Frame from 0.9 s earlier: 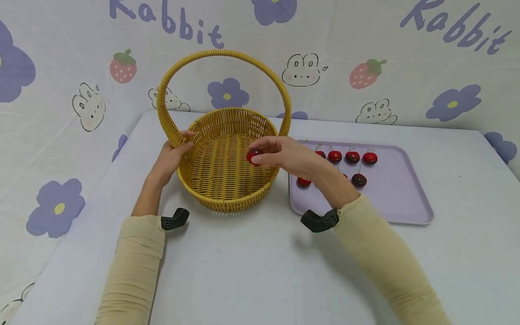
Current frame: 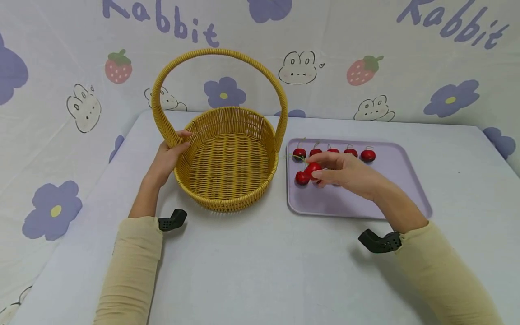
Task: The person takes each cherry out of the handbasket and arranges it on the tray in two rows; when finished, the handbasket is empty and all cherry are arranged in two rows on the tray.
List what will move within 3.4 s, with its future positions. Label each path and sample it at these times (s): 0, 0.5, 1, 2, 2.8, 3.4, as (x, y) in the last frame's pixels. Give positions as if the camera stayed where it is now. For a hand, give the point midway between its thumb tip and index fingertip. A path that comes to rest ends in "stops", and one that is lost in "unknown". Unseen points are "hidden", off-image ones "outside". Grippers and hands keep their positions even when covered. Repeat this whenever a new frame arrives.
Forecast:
red cherry with stem: (314, 171) (358, 170) (377, 178) stops
left hand: (200, 140) (201, 141) (201, 141) (201, 141) (201, 141) (175, 120)
right hand: (309, 168) (353, 167) (370, 174) (368, 175) (371, 171) (406, 146)

